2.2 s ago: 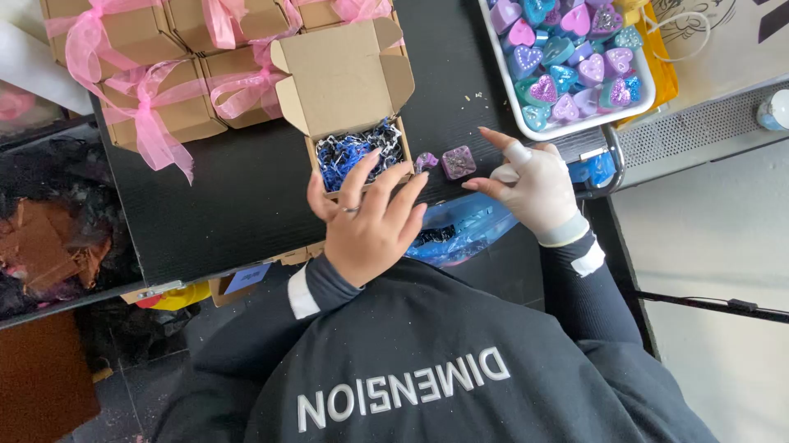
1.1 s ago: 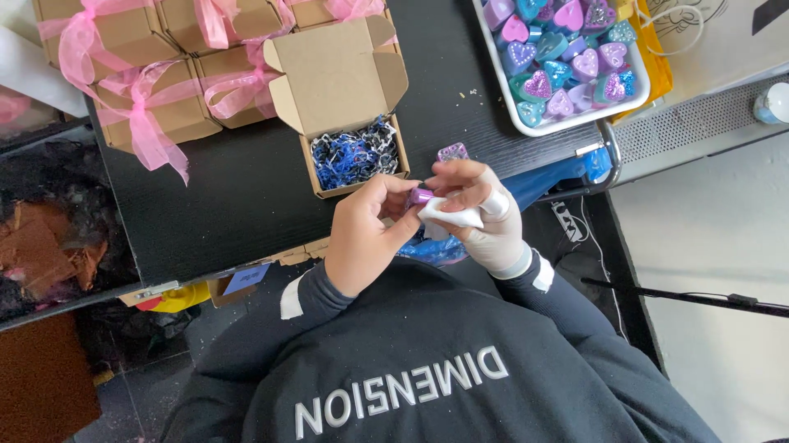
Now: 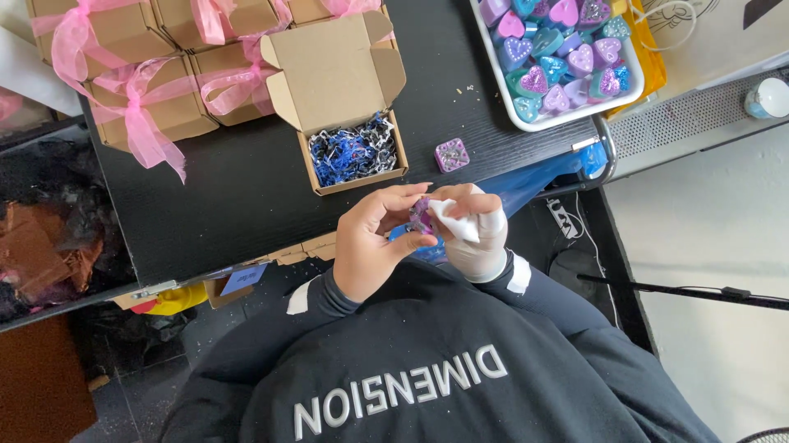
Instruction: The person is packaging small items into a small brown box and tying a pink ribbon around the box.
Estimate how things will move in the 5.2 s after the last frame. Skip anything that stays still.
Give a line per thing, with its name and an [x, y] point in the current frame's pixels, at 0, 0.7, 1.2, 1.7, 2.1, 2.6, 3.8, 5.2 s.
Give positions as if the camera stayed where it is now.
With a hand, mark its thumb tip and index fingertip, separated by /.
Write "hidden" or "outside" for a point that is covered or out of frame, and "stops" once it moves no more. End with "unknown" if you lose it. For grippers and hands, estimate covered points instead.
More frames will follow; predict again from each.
small purple resin figurine: [422, 215] [422, 223] [415, 223] [410, 230] [390, 227] [396, 232] stops
white wipe: [455, 220] [460, 213] [448, 225] [440, 220] [453, 223] [453, 239] [465, 224] [456, 201]
left hand: [432, 240]/[421, 203] [433, 244]/[419, 206] [429, 243]/[408, 214] [426, 242]/[404, 221] [415, 252]/[378, 219] [423, 258]/[396, 215] [419, 245]/[394, 218] [406, 249]/[400, 235]
right hand: [424, 217]/[452, 214] [430, 220]/[455, 206] [451, 216]/[456, 198] [421, 202]/[423, 189] [435, 224]/[450, 206] [427, 254]/[444, 236] [444, 230]/[469, 215] [433, 195]/[459, 187]

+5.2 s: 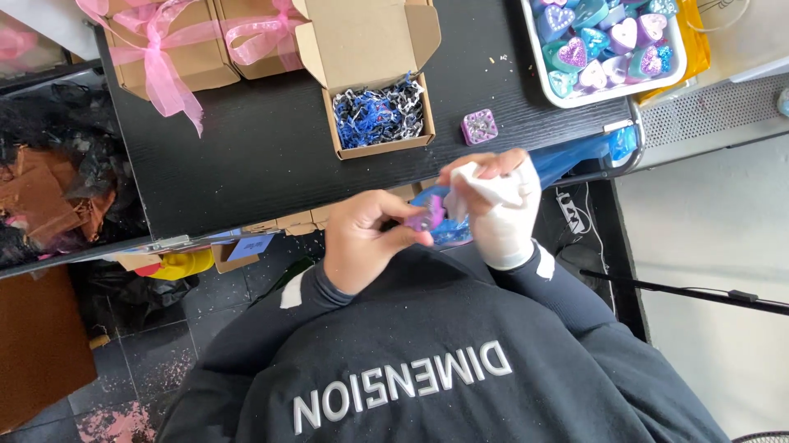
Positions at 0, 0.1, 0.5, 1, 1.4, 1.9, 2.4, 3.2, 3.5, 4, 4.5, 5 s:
small purple resin figurine: [428, 215] [398, 198] [307, 184] stops
square purple glitter resin piece: [478, 127] [478, 127] [478, 127] [481, 113] [424, 146] [378, 220] [394, 221] [384, 187] [383, 187] [375, 179] [383, 187] [391, 172]
white wipe: [481, 190] [497, 170] [485, 159] [493, 146] [492, 185] [442, 238] [436, 200] [439, 187] [433, 187] [454, 219] [435, 225] [442, 236]
left hand: [425, 235]/[419, 220] [400, 217]/[389, 198] [320, 195]/[298, 188] [324, 194]/[293, 179] [310, 207]/[302, 200] [374, 232]/[398, 198] [396, 240]/[398, 182] [370, 203]/[399, 182] [400, 225]/[403, 202] [396, 231]/[395, 188] [410, 239]/[405, 201] [391, 220]/[407, 204]
right hand: [457, 181]/[485, 175] [483, 160]/[508, 153] [464, 155]/[480, 154] [477, 143]/[490, 138] [468, 168]/[490, 168] [446, 220]/[413, 189] [417, 202]/[436, 188] [417, 199]/[428, 183] [408, 192]/[417, 180] [469, 229]/[464, 214] [408, 231]/[432, 214] [435, 224]/[446, 208]

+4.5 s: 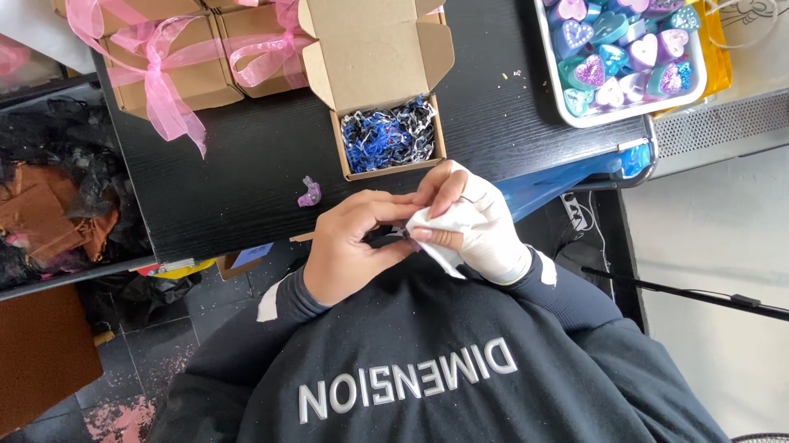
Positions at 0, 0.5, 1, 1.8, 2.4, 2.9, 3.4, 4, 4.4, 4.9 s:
square purple glitter resin piece: [402, 226] [409, 209] [408, 213] [402, 221] [408, 230] [260, 198] [277, 194] [281, 189] [285, 190] [292, 192]
white wipe: [441, 234] [450, 247] [446, 232] [444, 248] [451, 212] [503, 180] [524, 131] [527, 111] [539, 102] [547, 118]
left hand: [416, 246]/[411, 209] [396, 227]/[413, 212] [408, 232]/[388, 184] [407, 231]/[393, 212] [420, 246]/[396, 223] [276, 212]/[243, 170] [290, 213]/[265, 172] [293, 207]/[268, 165] [296, 208]/[267, 167] [272, 209]/[230, 175]
right hand: [414, 239]/[439, 223] [442, 235]/[453, 218] [417, 244]/[439, 231] [433, 243]/[442, 222] [428, 206]/[449, 188] [476, 174]/[476, 170] [514, 133]/[543, 124] [514, 133]/[527, 125] [524, 115]/[553, 105] [478, 168]/[490, 148]

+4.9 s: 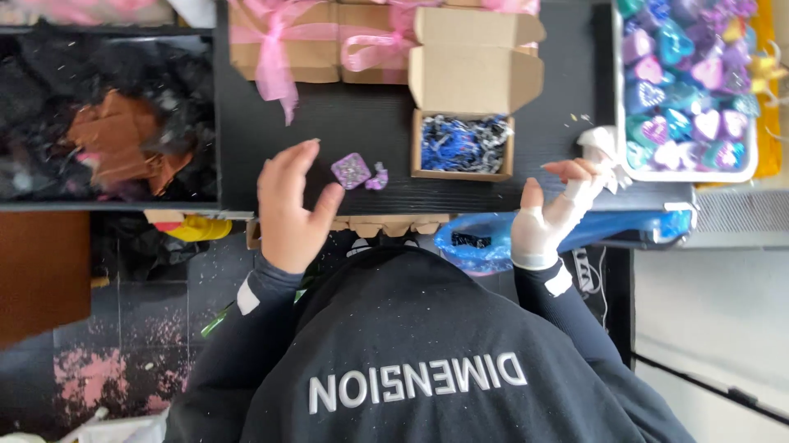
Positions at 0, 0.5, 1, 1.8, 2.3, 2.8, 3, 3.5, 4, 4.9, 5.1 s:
brown organza pouch: hidden hidden hidden hidden hidden [242, 175] [378, 232] [451, 282] [435, 264] [427, 259] [416, 267]
brown organza pouch: hidden hidden hidden hidden hidden [226, 241] [324, 272] [404, 294] [407, 299] [386, 279] [386, 275]
left hand: [340, 185]/[313, 145] [120, 162]/[90, 147] [103, 168]/[100, 172] [110, 196]/[98, 174] [65, 174]/[62, 174] [229, 196]/[208, 202] [348, 237]/[320, 236] [432, 245]/[435, 237] [442, 255]/[435, 218] [404, 235]/[397, 204] [396, 230]/[390, 206]
right hand: [532, 189]/[550, 172] [512, 172]/[516, 168] [508, 166]/[510, 165] [503, 169]/[502, 164] [512, 167]/[516, 161] [509, 193]/[512, 192] [429, 239]/[434, 239] [445, 262]/[458, 240] [451, 282]/[456, 248] [423, 268]/[425, 234] [419, 278]/[425, 253]

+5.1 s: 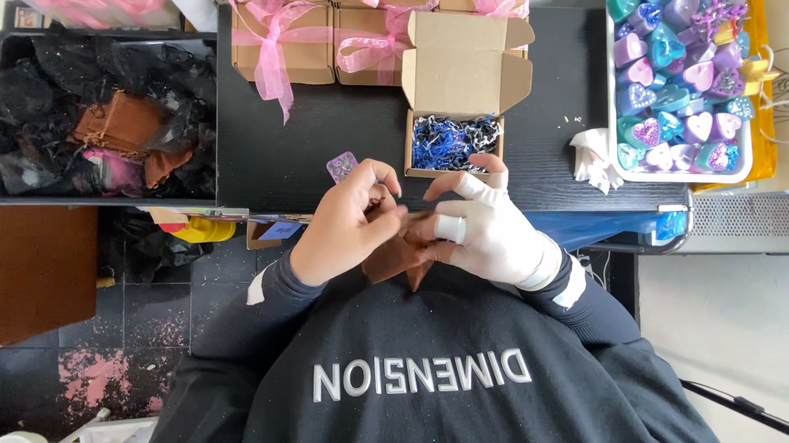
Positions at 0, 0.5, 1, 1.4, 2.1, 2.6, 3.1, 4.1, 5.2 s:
small purple resin figurine: [370, 176] [370, 176] [370, 176] [371, 176] [464, 200] [460, 202] [450, 199] [429, 193] [430, 197]
brown organza pouch: [417, 252] [372, 252] [324, 219] [347, 218] [427, 206] [438, 203] [441, 205] [431, 186] [444, 190]
brown organza pouch: [387, 260] [367, 296] hidden hidden hidden hidden hidden hidden [424, 238]
left hand: [398, 216]/[392, 192] [390, 291]/[399, 233] [346, 237]/[335, 202] [371, 238]/[352, 196] [445, 235]/[429, 183] [453, 228]/[437, 181] [453, 229]/[440, 187] [450, 217]/[421, 160] [450, 213]/[430, 180]
right hand: [420, 263]/[426, 238] [388, 254]/[375, 254] [367, 205]/[361, 157] [373, 191]/[375, 167] [458, 217]/[472, 190] [457, 222]/[468, 195] [464, 213]/[458, 195] [444, 186]/[448, 178] [464, 185]/[466, 179]

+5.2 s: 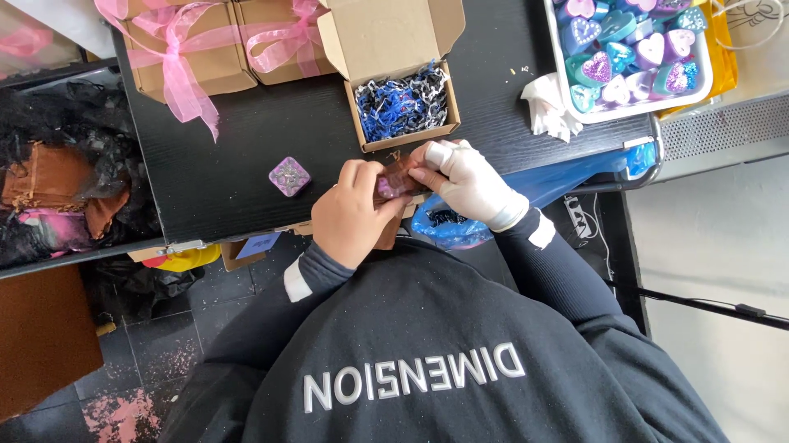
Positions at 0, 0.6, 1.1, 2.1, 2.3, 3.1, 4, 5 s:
small purple resin figurine: [386, 188] [384, 189] [383, 182] [384, 180] [390, 183] [411, 182] [413, 180] hidden
brown organza pouch: [394, 180] [398, 177] [390, 173] [387, 175] [396, 175] [409, 176] [410, 178] [495, 135]
brown organza pouch: [386, 233] [388, 234] [380, 228] [376, 251] [371, 236] [388, 228] [381, 222] [303, 237]
left hand: [407, 201]/[380, 172] [406, 196]/[389, 171] [396, 194]/[367, 155] [393, 202]/[360, 155] [382, 171]/[372, 170] [383, 160]/[373, 172] [376, 158]/[361, 170] [308, 195]/[279, 166]
right hand: [414, 171]/[414, 164] [418, 171]/[420, 172] [416, 174]/[418, 173] [415, 182]/[406, 161] [420, 175]/[401, 161] [442, 157]/[440, 140] [439, 162]/[436, 147] [478, 141]/[494, 115]

